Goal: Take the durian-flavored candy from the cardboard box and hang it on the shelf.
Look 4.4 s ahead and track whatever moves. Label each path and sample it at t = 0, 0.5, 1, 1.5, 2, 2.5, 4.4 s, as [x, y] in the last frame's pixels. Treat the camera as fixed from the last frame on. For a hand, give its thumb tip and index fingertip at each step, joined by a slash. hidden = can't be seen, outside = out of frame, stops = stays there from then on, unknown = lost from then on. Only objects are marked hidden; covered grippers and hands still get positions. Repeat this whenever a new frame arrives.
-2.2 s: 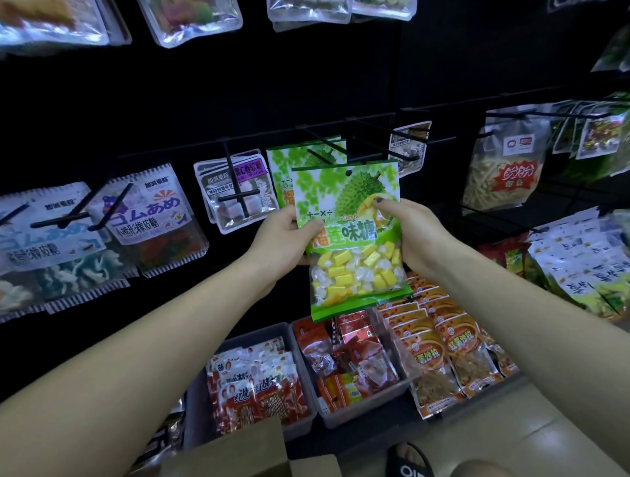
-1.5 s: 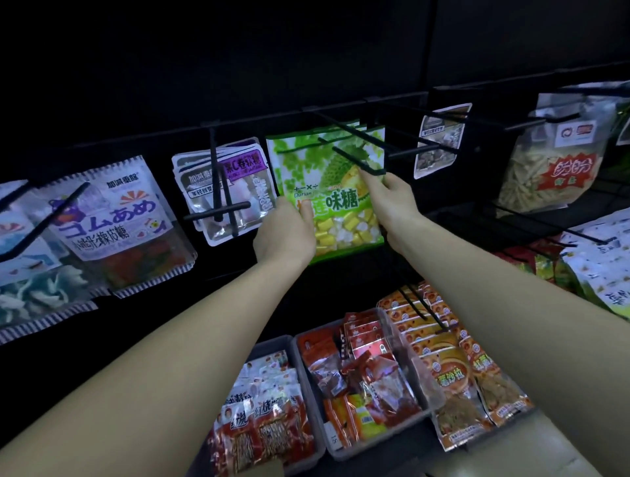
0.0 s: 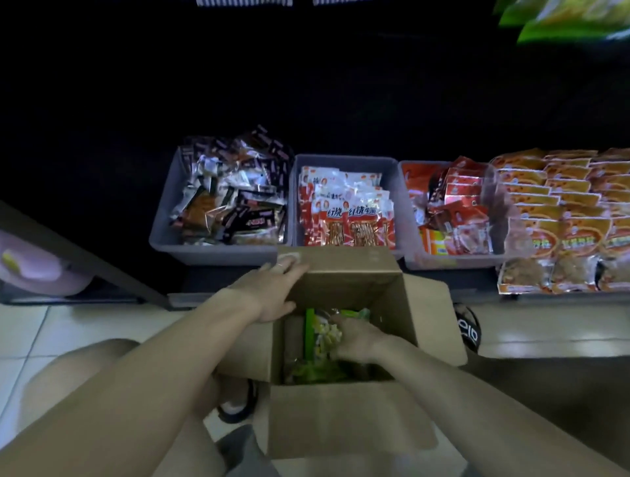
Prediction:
green durian candy bag: [327, 334] [327, 334] [327, 334] [323, 334] [329, 333] [337, 332] [309, 305]
left hand: [291, 303]/[307, 262] [275, 296]/[315, 258] [274, 285]/[316, 255] [276, 285]/[316, 254] unknown
right hand: [331, 353]/[329, 317] [353, 340]/[360, 313] [348, 340]/[358, 318] [338, 327]/[324, 302] unknown

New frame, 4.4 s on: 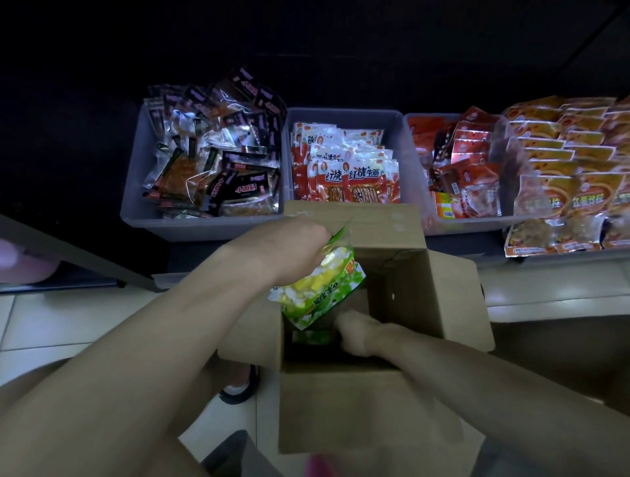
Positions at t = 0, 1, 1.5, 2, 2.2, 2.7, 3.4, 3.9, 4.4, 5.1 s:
green durian candy bag: [319, 282] [359, 214] [484, 297] [577, 281] outside outside outside outside outside outside
green durian candy bag: [317, 337] [500, 326] outside outside outside outside hidden hidden hidden hidden
left hand: [322, 246]/[306, 256] [355, 205]/[376, 233] [583, 215]/[489, 247] outside outside outside outside outside outside outside
right hand: [342, 342]/[338, 334] [497, 207]/[493, 198] [553, 148]/[592, 148] outside outside [619, 250]/outside outside outside outside outside

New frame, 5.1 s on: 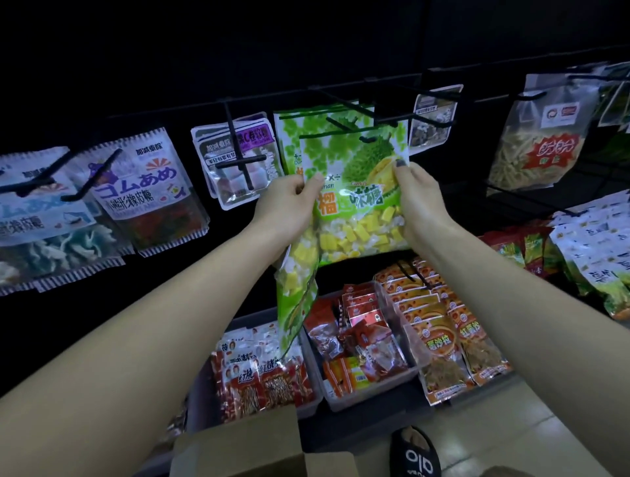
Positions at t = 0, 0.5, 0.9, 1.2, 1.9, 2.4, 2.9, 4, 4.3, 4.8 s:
green durian candy bag: [296, 287] [290, 256] [285, 308] [276, 337] [356, 325] [340, 306] [370, 242] [371, 210] [358, 200] [337, 181]
green durian candy bag: [356, 194] [327, 168] [329, 177] [329, 177] [329, 177] [329, 177] [329, 177] [329, 177] [329, 177] hidden
left hand: [319, 173]/[300, 202] [299, 159]/[287, 185] [284, 221]/[286, 205] [276, 244]/[280, 230] [313, 332]/[267, 262] [329, 256]/[335, 262] [367, 166]/[333, 190] [353, 153]/[308, 171] [332, 151]/[319, 182] [301, 151]/[293, 173]
right hand: [395, 163]/[387, 186] [366, 148]/[366, 162] [360, 221]/[373, 221] [314, 323]/[323, 312] [342, 316]/[366, 311] [389, 253]/[392, 241] [403, 183]/[395, 184] [398, 161]/[397, 158] [380, 156]/[384, 158] [357, 140]/[367, 157]

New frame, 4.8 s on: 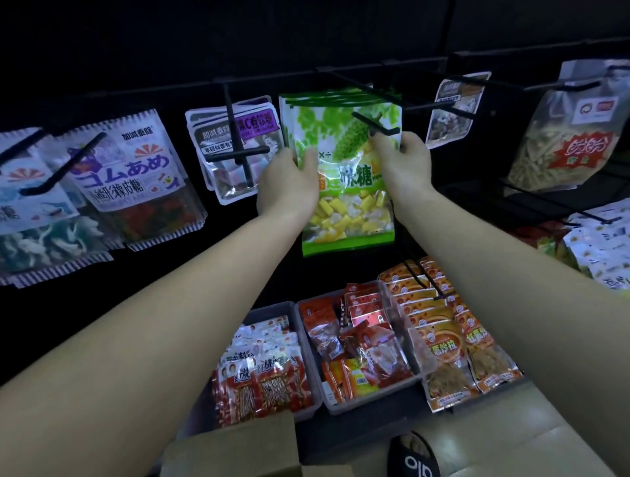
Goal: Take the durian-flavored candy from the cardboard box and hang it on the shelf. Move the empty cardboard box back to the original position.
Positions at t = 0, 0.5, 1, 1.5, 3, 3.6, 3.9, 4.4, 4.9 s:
open cardboard box: [236, 452] [236, 452] outside outside hidden hidden hidden hidden outside
left hand: [309, 142]/[298, 166] [253, 341]/[244, 323] outside outside unknown
right hand: [372, 131]/[382, 150] [354, 318]/[367, 317] outside outside unknown

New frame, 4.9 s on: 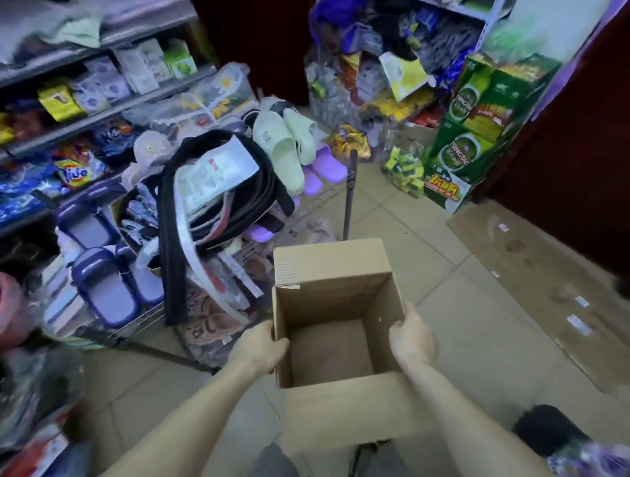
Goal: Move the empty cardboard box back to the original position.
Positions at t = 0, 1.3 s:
open cardboard box: [340, 339] [356, 275]
left hand: [283, 339]/[284, 336] [338, 294]/[335, 296]
right hand: [402, 325]/[398, 308] [379, 256]/[371, 250]

